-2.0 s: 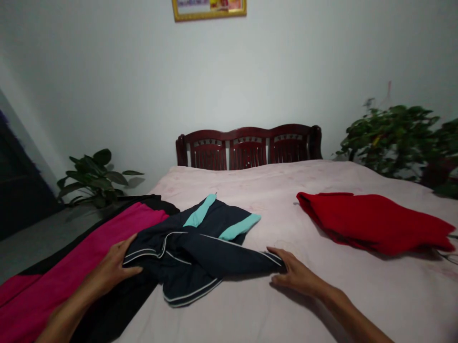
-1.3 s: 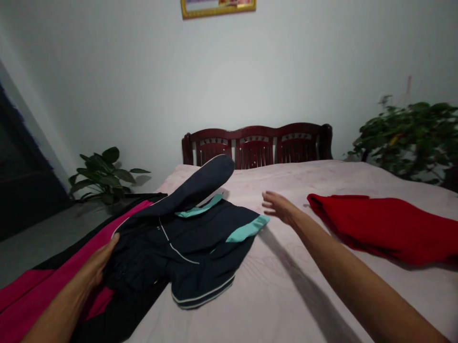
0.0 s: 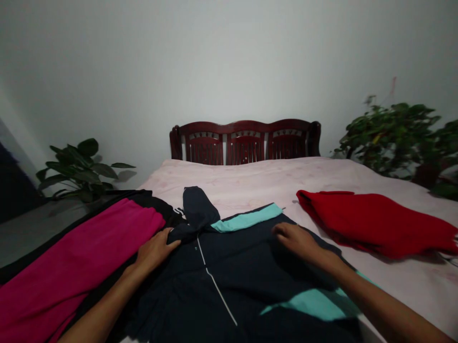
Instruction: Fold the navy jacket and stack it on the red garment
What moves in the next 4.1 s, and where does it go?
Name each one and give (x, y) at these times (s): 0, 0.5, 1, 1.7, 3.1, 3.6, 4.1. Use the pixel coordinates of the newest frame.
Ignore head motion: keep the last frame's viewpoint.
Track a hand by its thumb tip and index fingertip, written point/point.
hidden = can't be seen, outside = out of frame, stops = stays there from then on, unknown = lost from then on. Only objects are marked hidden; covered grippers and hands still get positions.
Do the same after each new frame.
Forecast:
navy jacket with teal panels: (236, 276) (227, 255) (235, 262) (240, 266) (256, 255) (249, 260) (238, 263)
magenta and black garment: (79, 267) (79, 267) (79, 267) (79, 267) (63, 281) (71, 278) (71, 278)
left hand: (178, 240)/(173, 231) (168, 205)/(165, 194) (192, 333)/(214, 318) (174, 316)/(180, 317) (141, 251)/(152, 236) (167, 241)/(163, 231) (159, 257)/(159, 241)
right hand: (283, 236)/(275, 232) (260, 206)/(260, 193) unknown

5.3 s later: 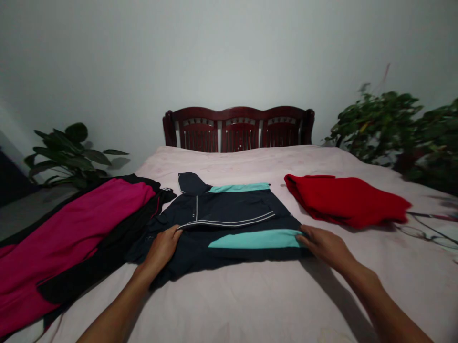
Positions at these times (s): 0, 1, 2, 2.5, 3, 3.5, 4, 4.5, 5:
left hand: (181, 229)/(185, 231) (176, 250)/(174, 255) (163, 264)/(167, 263) (157, 265)/(163, 265) (153, 263)/(158, 263) (188, 241)/(197, 235) (193, 256)/(192, 238) (185, 255)/(186, 239) (185, 254)/(186, 239)
right hand: (298, 238)/(300, 241) (279, 219)/(284, 222) (282, 220)/(271, 213) (300, 218)/(292, 215) (317, 257)/(303, 252) (266, 232)/(259, 219) (282, 239)/(281, 225) (286, 235)/(286, 225) (287, 234)/(286, 225)

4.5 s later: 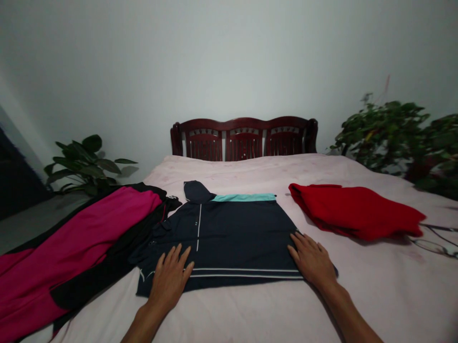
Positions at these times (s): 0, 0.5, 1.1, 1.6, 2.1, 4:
navy jacket with teal panels: (229, 241) (229, 241) (230, 242) (239, 257) (238, 251) (238, 257)
left hand: (189, 264)/(190, 248) (189, 263)/(190, 248) (185, 280)/(192, 257) (202, 291)/(203, 295) (219, 231)/(221, 218) (211, 197)/(213, 205)
right hand: (291, 246)/(291, 235) (292, 245)/(292, 235) (299, 240)/(307, 232) (321, 249)/(321, 241) (246, 224)/(244, 214) (254, 233)/(241, 222)

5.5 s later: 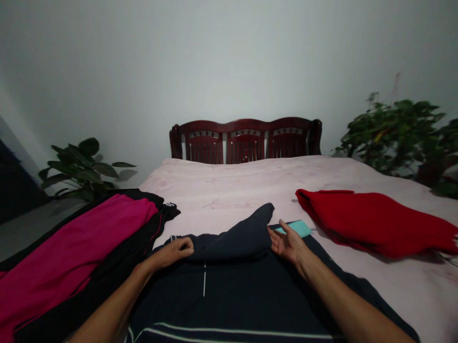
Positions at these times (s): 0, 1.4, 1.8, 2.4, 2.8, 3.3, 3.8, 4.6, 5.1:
left hand: (196, 250)/(191, 252) (190, 250)/(194, 249) (194, 252)/(191, 261) (197, 252)/(186, 262) (193, 248)/(187, 258) (193, 248)/(187, 258) (189, 252)/(191, 253) (158, 251)/(164, 241) (214, 257)/(215, 242)

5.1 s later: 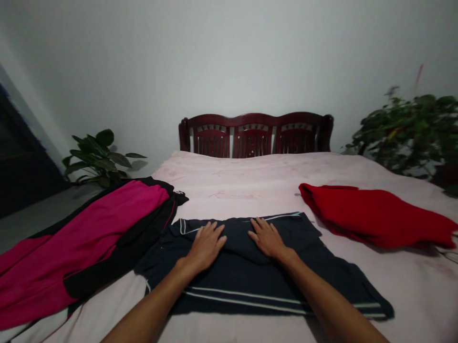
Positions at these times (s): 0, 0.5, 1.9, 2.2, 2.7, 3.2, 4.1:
left hand: (220, 237)/(220, 225) (222, 247)/(220, 231) (211, 260)/(212, 250) stops
right hand: (251, 231)/(254, 219) (283, 227)/(284, 218) (280, 256)/(279, 244) stops

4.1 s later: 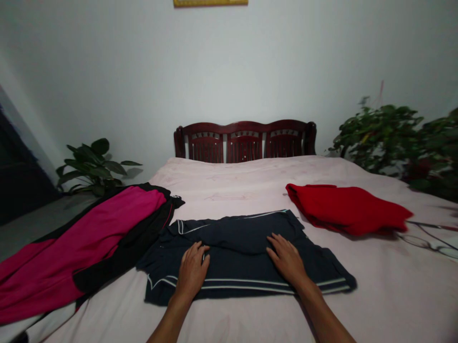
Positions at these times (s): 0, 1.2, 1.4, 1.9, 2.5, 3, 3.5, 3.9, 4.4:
navy jacket with teal panels: (238, 256) (238, 256) (235, 258) (237, 259) (235, 258) (234, 259) (238, 257) (233, 255) (214, 255)
left hand: (206, 255)/(208, 248) (220, 253)/(220, 250) (224, 255)/(224, 255) (220, 278)/(227, 278) (235, 255)/(237, 239) (240, 273)/(241, 249) (239, 272)/(245, 251) (236, 261)/(238, 244) unknown
right hand: (268, 248)/(267, 238) (314, 246)/(315, 237) (317, 250)/(316, 246) (322, 237)/(319, 229) (299, 238)/(303, 229) (297, 232)/(304, 233) (294, 229)/(292, 228) (272, 211)/(268, 209) (240, 217)/(236, 210)

